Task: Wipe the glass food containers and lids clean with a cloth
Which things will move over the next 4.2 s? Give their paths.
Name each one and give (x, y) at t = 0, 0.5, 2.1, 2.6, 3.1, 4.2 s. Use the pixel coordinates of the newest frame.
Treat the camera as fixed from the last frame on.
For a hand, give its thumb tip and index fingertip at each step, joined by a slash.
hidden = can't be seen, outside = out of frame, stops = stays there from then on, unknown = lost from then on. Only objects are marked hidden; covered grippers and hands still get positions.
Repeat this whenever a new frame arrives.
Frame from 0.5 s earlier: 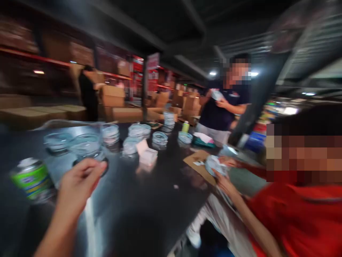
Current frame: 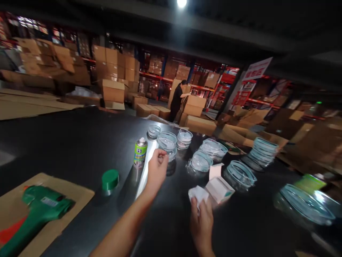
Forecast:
oval glass container with teal-rimmed lid: (167, 141) (169, 141) hidden (201, 178) (208, 178) (190, 170)
white wiping cloth: (198, 196) (186, 193) hidden (263, 188) hidden (230, 181)
left hand: (167, 156)/(166, 156) (174, 143)/(170, 139) unknown
right hand: (196, 205)/(193, 205) (185, 195)/(181, 195) unknown

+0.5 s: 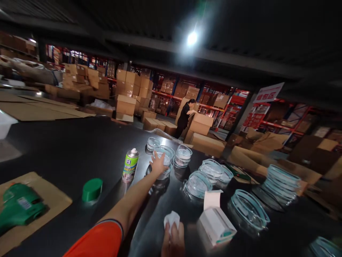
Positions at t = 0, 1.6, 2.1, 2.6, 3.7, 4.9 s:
oval glass container with teal-rimmed lid: (164, 155) hidden (183, 201) (187, 200) (172, 189) (164, 222)
white wiping cloth: (172, 220) hidden (254, 227) hidden (216, 210) (174, 198)

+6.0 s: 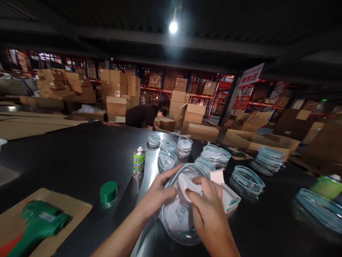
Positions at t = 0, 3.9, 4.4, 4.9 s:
oval glass container with teal-rimmed lid: (183, 203) (192, 185) (191, 185) (188, 192)
white wiping cloth: (189, 186) hidden hidden (248, 202)
left hand: (176, 195)/(182, 167) (156, 166)/(161, 166) (166, 170)/(162, 161) (157, 160)/(159, 169)

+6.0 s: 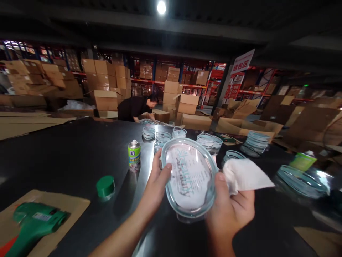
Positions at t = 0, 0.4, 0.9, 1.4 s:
oval glass container with teal-rimmed lid: (189, 177) (189, 175) (185, 172) (176, 208)
white wiping cloth: (246, 176) (239, 171) (232, 168) (226, 166)
left hand: (169, 160)/(165, 149) (170, 160)/(164, 146) (167, 158)/(167, 147) (165, 186)/(165, 181)
right hand: (218, 173)/(233, 166) (216, 169)/(229, 162) (215, 167)/(222, 161) (213, 166)/(220, 161)

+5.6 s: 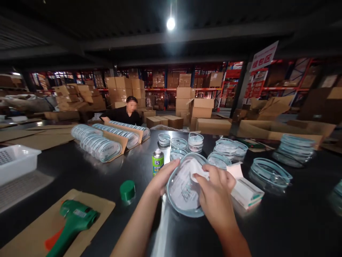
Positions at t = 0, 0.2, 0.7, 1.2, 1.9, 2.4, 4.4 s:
oval glass container with teal-rimmed lid: (187, 186) (185, 178) (187, 180) (192, 190) (186, 183) (182, 178) (188, 178)
white wiping cloth: (198, 170) (180, 183) (174, 199) (192, 173) (210, 212) (200, 192) (209, 179)
left hand: (180, 159)/(187, 162) (177, 155)/(182, 161) (179, 159)/(178, 165) (186, 164)/(185, 171) unknown
right hand: (205, 182)/(191, 176) (187, 191)/(177, 197) (176, 191)/(178, 202) (188, 187)/(186, 190) (216, 224)/(204, 220) (207, 202)/(199, 201) (218, 191)/(203, 190)

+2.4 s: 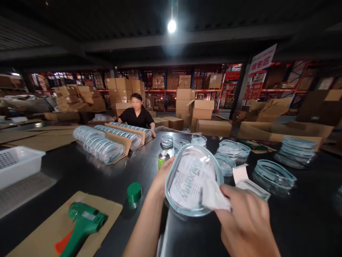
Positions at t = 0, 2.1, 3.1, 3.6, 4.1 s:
oval glass container with teal-rimmed lid: (193, 181) (199, 181) (186, 165) (195, 171) (196, 170)
white wiping cloth: (214, 196) (220, 182) (235, 180) (237, 184) hidden
left hand: (185, 159)/(184, 162) (185, 159)/(184, 165) (176, 157)/(179, 157) (179, 157)/(177, 154) (180, 160)/(169, 146)
right hand: (222, 206)/(213, 204) (231, 194)/(215, 193) (220, 186)/(219, 190) (221, 183)/(222, 193) unknown

